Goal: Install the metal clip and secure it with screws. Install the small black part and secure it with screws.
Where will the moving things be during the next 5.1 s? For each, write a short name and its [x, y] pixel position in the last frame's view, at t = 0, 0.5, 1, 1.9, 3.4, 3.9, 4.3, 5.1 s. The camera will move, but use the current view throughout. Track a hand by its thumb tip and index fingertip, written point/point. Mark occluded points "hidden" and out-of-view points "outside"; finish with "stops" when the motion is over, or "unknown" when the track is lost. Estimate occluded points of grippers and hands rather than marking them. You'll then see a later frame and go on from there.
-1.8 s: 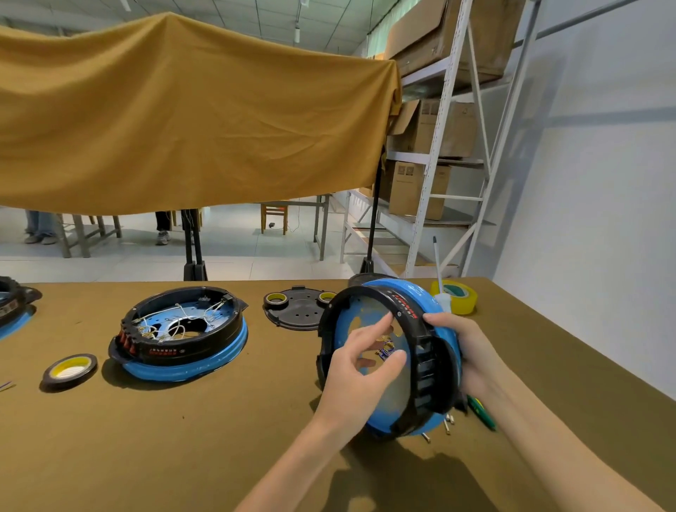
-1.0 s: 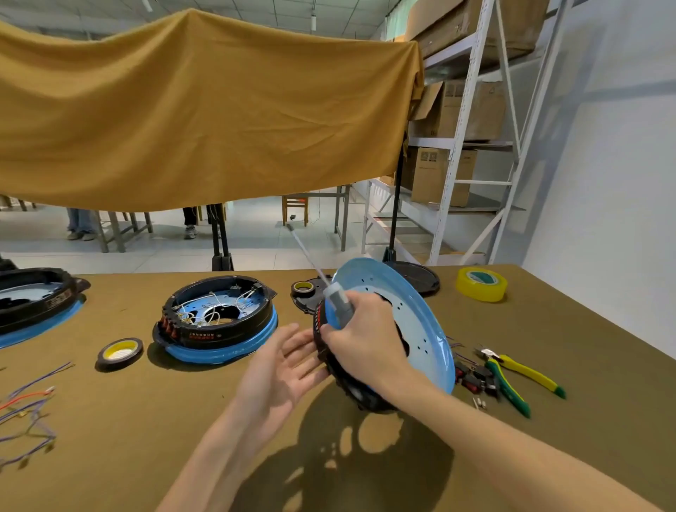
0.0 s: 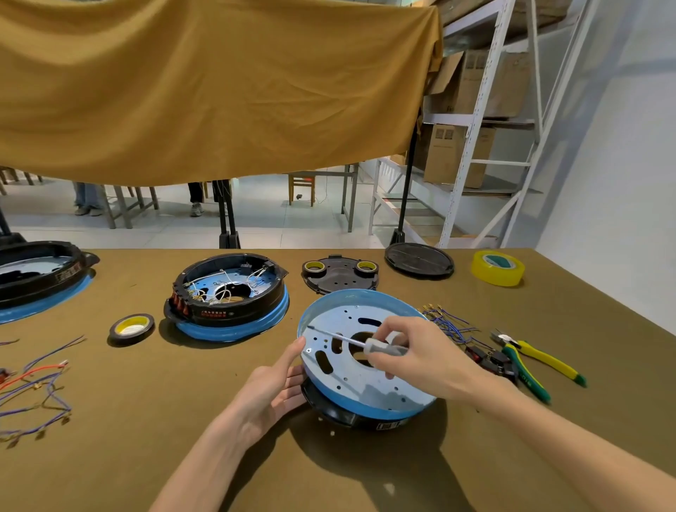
round blue and black housing: [368, 359] [368, 360] [374, 361] [375, 364] [363, 353] [366, 355] [368, 356] [366, 331]
gray and white screwdriver: [372, 346] [378, 358] [359, 327] [306, 293] [523, 358] [520, 388] stops
small silver screw: [311, 327] [309, 352] [311, 355] [308, 360] hidden hidden hidden hidden
left hand: [311, 342]/[310, 367] [309, 345]/[310, 370] [311, 346]/[309, 370] [308, 351]/[309, 376] [311, 347]/[315, 353] [337, 354]/[325, 337] [372, 405]/[356, 381] [345, 339]/[340, 340]
right hand: [366, 350]/[373, 347] [365, 358]/[366, 351] [358, 318]/[352, 318] [284, 276]/[311, 272] [452, 355]/[466, 355] [468, 379]/[464, 370] [479, 359]/[480, 364] [423, 324]/[411, 331]

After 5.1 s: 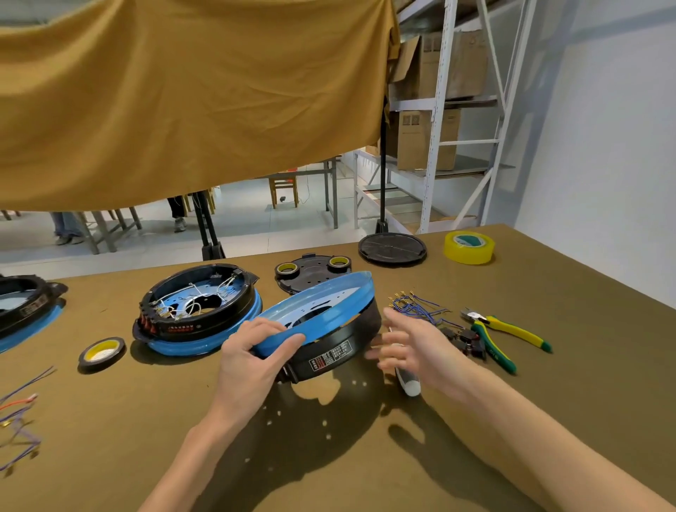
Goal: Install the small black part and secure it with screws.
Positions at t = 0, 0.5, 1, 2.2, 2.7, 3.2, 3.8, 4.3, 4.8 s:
round blue and black housing: [319, 327] [312, 310] [306, 364] [319, 358] [310, 358] [322, 353] stops
small black part with metal clip: hidden hidden hidden [334, 376] hidden hidden [352, 364] [344, 367] [339, 368]
left hand: [297, 338]/[295, 339] [304, 350]/[277, 290] [258, 306]/[267, 308] [349, 371]/[348, 370] [370, 361]/[363, 341] [369, 366]/[373, 348] [367, 367]/[368, 328] [363, 374]/[354, 340] [360, 372]/[352, 359]
right hand: [378, 313]/[373, 320] [356, 292]/[346, 309] [361, 309]/[360, 316] [372, 324]/[379, 320] [459, 354]/[451, 349] [465, 358]/[465, 359] [432, 335]/[428, 334] [356, 362]/[352, 356] [351, 363]/[347, 356]

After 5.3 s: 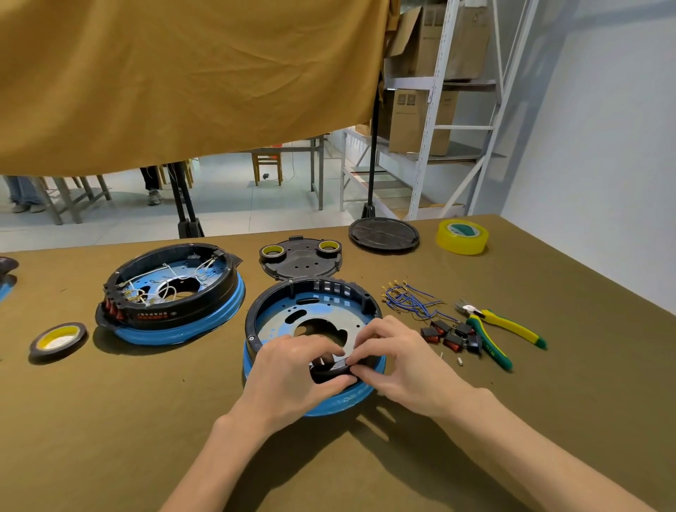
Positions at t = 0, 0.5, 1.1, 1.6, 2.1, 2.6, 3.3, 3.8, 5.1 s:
round blue and black housing: [314, 345] [308, 331] [310, 331] [314, 292] [333, 335] [336, 348] [339, 352] stops
long silver screw: hidden hidden hidden hidden [293, 302] [275, 321] [260, 340] [261, 347] hidden
left hand: [357, 376]/[347, 352] [341, 358]/[336, 347] [339, 351]/[337, 339] [263, 253]/[266, 257] [267, 310]/[291, 323] [259, 346]/[265, 353] [258, 349]/[266, 369] [258, 348]/[268, 370] [258, 356]/[257, 373]
right hand: [353, 368]/[344, 364] [439, 344]/[437, 347] [455, 333]/[450, 326] [379, 289]/[361, 291] [300, 298]/[301, 304] [272, 307]/[267, 317] [257, 321]/[253, 333] [258, 341]/[262, 346] [255, 339]/[260, 343]

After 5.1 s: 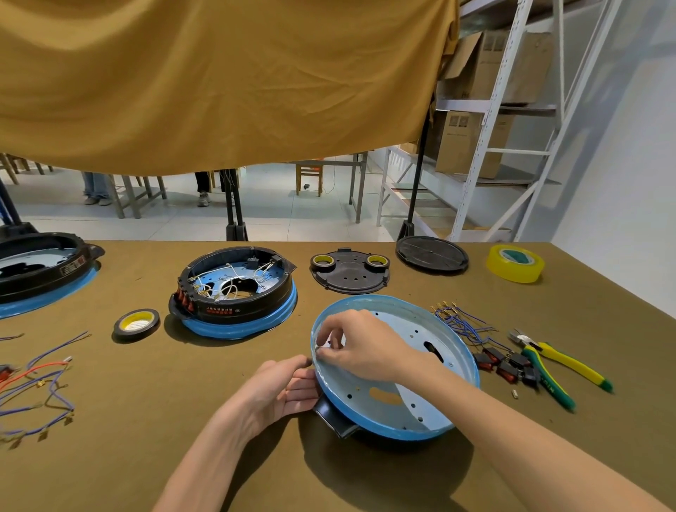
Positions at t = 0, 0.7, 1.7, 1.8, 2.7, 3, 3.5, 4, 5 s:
gray and white screwdriver: [513, 400] [513, 400] [513, 400] [513, 400] [457, 314] [404, 318] [370, 318] [345, 311] [331, 295]
left hand: [316, 360]/[315, 377] [315, 362]/[314, 379] [326, 346]/[319, 377] [324, 350]/[317, 378] [312, 335]/[315, 381] [308, 333]/[319, 382] [311, 335]/[318, 382] [312, 338]/[318, 384] [314, 340]/[317, 381]
right hand: [316, 344]/[319, 348] [315, 346]/[326, 350] [429, 302]/[426, 310] [469, 313]/[462, 321] [448, 311]/[452, 308] [396, 302]/[399, 303] [372, 306]/[375, 304] [335, 302]/[345, 292] [307, 270]/[317, 249]

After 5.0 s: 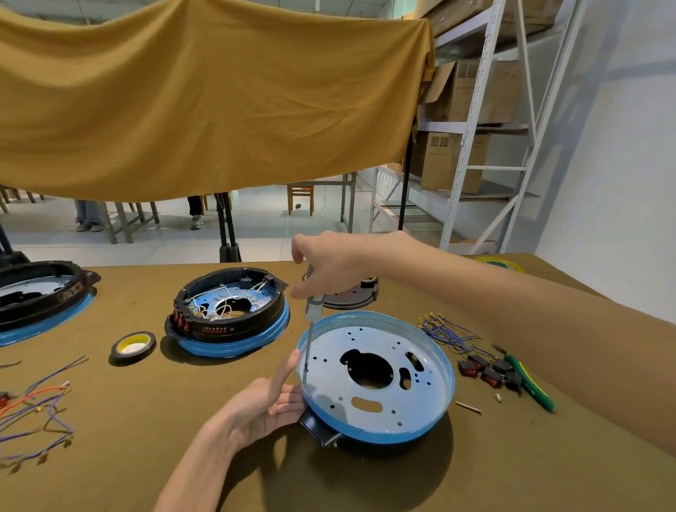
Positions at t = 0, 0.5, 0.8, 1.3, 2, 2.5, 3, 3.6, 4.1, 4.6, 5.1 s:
gray and white screwdriver: [315, 308] [315, 310] [314, 310] [308, 309] [312, 311] [313, 310] [312, 310] [315, 310] [311, 313] [316, 314] [318, 324]
left hand: [304, 353]/[309, 394] [304, 352]/[310, 396] [305, 352]/[310, 396] [306, 353]/[308, 394] [304, 349]/[311, 395] [304, 350]/[308, 395] [305, 349]/[311, 394] [305, 351]/[306, 395] [306, 350]/[309, 395] [306, 360]/[309, 404] [310, 367]/[309, 411]
right hand: [295, 287]/[305, 267] [296, 285]/[304, 265] [290, 285]/[306, 270] [309, 300]/[295, 266] [288, 289]/[297, 259] [290, 280]/[304, 262] [292, 286]/[300, 264] [292, 289]/[296, 264] [282, 292]/[299, 277] [291, 286]/[298, 267] [305, 301]/[303, 275]

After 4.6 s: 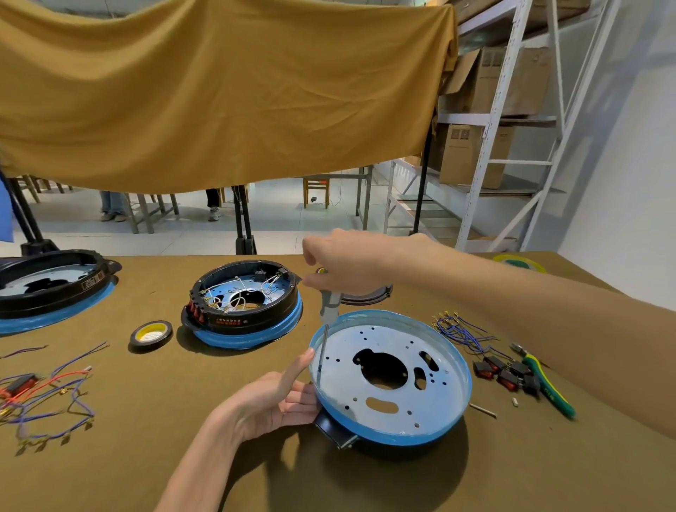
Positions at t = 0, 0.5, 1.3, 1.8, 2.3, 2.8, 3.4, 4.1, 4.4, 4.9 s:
round blue and black housing: [389, 379] [393, 384] [392, 386] [392, 385] [391, 385] [392, 386] [393, 385] [391, 386] [391, 377] [347, 322]
gray and white screwdriver: [330, 310] [333, 318] [324, 323] [331, 324] [331, 324] [321, 323] [327, 322] [329, 324] [370, 302] [476, 344]
left hand: [319, 355]/[320, 398] [322, 363]/[320, 405] [322, 368]/[321, 406] [321, 365]/[320, 406] [322, 365]/[320, 407] [321, 369]/[322, 407] [323, 370]/[321, 407] [323, 368]/[321, 407] [327, 352]/[322, 381] [330, 320]/[303, 290]
right hand: [305, 281]/[312, 262] [319, 296]/[317, 270] [307, 303]/[318, 287] [323, 321]/[329, 301] [324, 315]/[337, 304] [316, 315]/[318, 305] [325, 316]/[323, 301] [324, 316]/[337, 310] [378, 297]/[389, 297] [485, 358]/[477, 351]

